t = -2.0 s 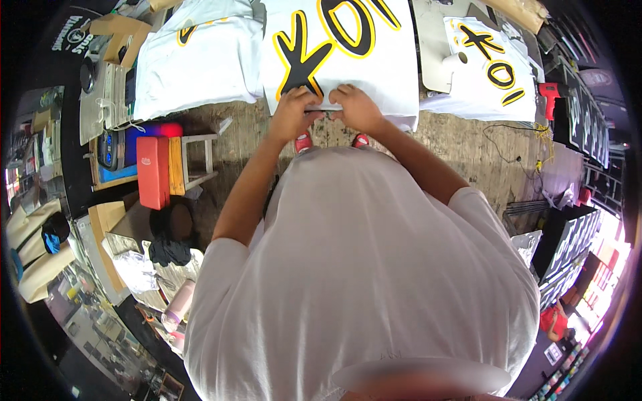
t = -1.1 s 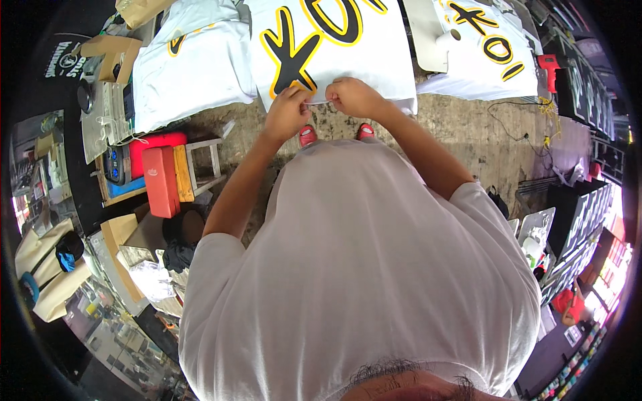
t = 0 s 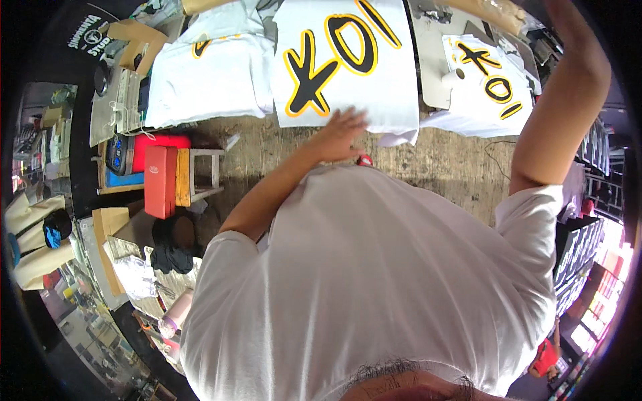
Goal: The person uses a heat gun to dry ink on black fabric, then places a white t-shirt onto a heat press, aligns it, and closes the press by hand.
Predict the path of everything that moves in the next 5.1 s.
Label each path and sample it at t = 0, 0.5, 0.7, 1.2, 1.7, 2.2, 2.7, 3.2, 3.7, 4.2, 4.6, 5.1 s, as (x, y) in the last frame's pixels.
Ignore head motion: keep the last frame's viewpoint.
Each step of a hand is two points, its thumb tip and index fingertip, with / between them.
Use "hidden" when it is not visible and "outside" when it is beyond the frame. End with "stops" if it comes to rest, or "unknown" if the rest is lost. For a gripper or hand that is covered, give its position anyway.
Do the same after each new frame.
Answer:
red heat press top plate with lever handle: (492, 12) outside outside (361, 28) (339, 40) (335, 40) (339, 51) (343, 57) stops
left hand: (358, 143)/(362, 121) (293, 155)/(295, 128) (292, 163)/(301, 125) (320, 87)/(349, 13) (394, 118)/(389, 74) (379, 115)/(376, 78) (332, 124)/(330, 120) (283, 178)/(290, 178) (281, 187)/(279, 189) (284, 211)/(278, 202) (283, 207)/(277, 203) (286, 156)/(279, 149)

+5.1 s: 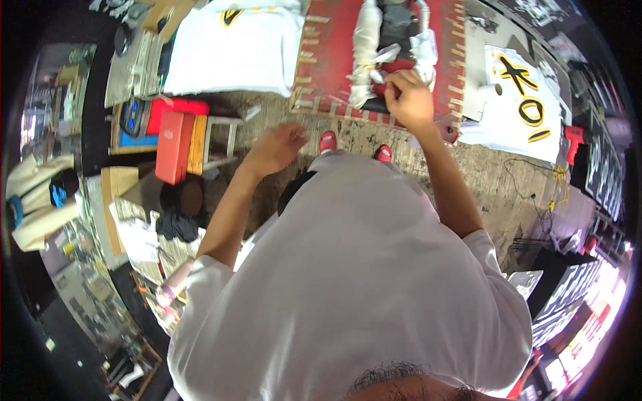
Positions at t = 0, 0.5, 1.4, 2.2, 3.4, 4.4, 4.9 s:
left hand: (310, 144)/(303, 135) (415, 84)/(411, 49) (417, 70)/(419, 38) (405, 89)/(403, 56) (408, 88)/(404, 67) (405, 87)/(402, 58) (404, 91)/(401, 62)
right hand: (390, 83)/(390, 78) (384, 75)/(399, 49) (363, 88)/(375, 62) (369, 85)/(377, 60) (377, 83)/(382, 73) (376, 84)/(381, 74) (376, 88)/(381, 82)

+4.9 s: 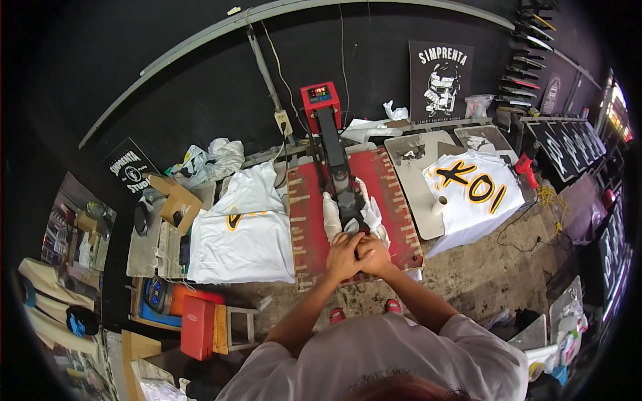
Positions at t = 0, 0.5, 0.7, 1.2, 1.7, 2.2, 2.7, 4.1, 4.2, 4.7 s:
red heat press top plate with lever handle: (349, 213) (349, 213) (349, 213) (349, 213) (349, 213) (349, 213) (354, 213) (360, 220) (362, 224) (361, 243)
left hand: (371, 249)/(362, 230) (371, 250)/(361, 231) (372, 252)/(361, 233) (372, 252)/(360, 234) (362, 223)/(347, 202) (350, 193)/(329, 184) (350, 191)/(336, 192) (340, 265)/(330, 246) (340, 266)/(325, 243) (330, 325)/(329, 323)
right hand: (354, 256)/(356, 250) (354, 258)/(356, 250) (356, 261)/(353, 248) (355, 261)/(351, 248) (354, 255)/(354, 247) (345, 256)/(350, 242) (342, 268)/(351, 251) (356, 284)/(354, 260) (356, 290)/(355, 272) (361, 308)/(358, 302)

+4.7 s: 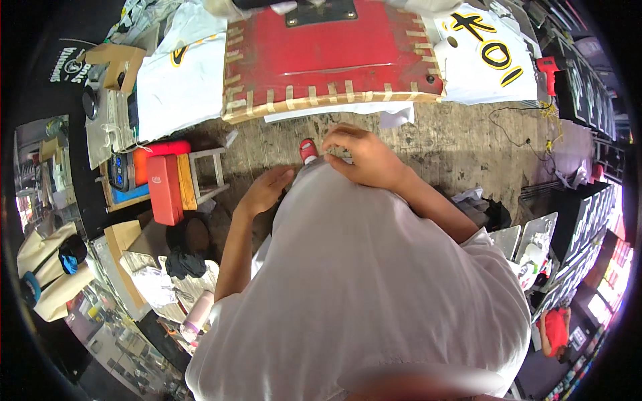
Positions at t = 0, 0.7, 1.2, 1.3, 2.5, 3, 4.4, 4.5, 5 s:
small white roll: (446, 46) hidden hidden hidden (299, 71) (303, 57) (279, 52) (291, 74) hidden
left hand: (293, 171)/(293, 167) (288, 183)/(293, 184) (337, 109)/(328, 82) (337, 103)/(326, 76) (271, 68)/(284, 73) (271, 54)/(289, 62) (262, 44)/(274, 49) (264, 63)/(279, 67) (282, 15)/(288, 19)
right hand: (331, 155)/(328, 145) (351, 145)/(348, 134) (409, 68)/(415, 58) (428, 51)/(436, 40) (309, 55)/(310, 62) (319, 36)/(309, 51) (299, 29)/(293, 43) (307, 53)/(299, 67) (320, 7)/(314, 14)

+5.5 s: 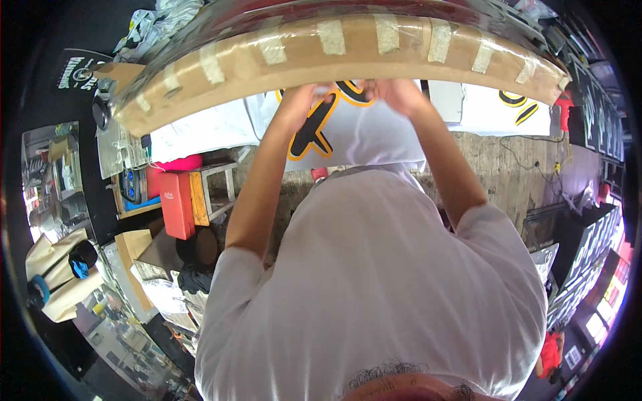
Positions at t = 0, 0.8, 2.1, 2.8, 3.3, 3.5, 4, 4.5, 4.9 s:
white fabric shirt panel with KOI print: (351, 118) (351, 118) (340, 103) (335, 101) (348, 136) (340, 134) (328, 123) (335, 141) (432, 257)
left hand: (315, 67)/(327, 70) (347, 49)/(350, 49) (285, 158)/(276, 156) (273, 146)/(272, 149) (269, 177)/(269, 181) (265, 182)/(266, 185) (281, 190)/(283, 182) (300, 170)/(310, 173) (324, 208)/(329, 192)
right hand: (370, 67)/(357, 68) (406, 26)/(390, 27) (387, 120)/(393, 107) (390, 163)/(391, 157) (340, 217)/(343, 210) (321, 119)/(322, 116) (330, 33)/(335, 18) (355, 89)/(358, 81) (485, 290)/(485, 288)

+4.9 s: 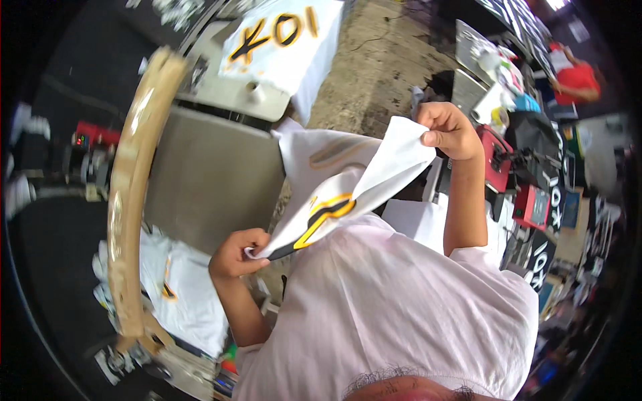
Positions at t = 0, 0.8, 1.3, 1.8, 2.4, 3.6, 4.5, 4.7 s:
white fabric shirt panel with KOI print: (341, 190) (434, 179) (408, 247) (402, 288) (410, 307) (421, 282) (422, 290) (421, 289)
left hand: (267, 260)/(257, 249) (394, 104)/(402, 105) (410, 162)/(411, 165) (427, 201)/(428, 198) (454, 222)/(451, 220) (477, 239)/(470, 234) (426, 223)/(426, 221) (424, 221)/(423, 220)
right hand: (415, 137)/(416, 135) (463, 239)/(462, 245) (402, 313)/(397, 315) (384, 350)/(381, 349) (384, 368)/(388, 360) (419, 345)/(414, 340) (385, 342)/(381, 341) (376, 335)/(376, 336)

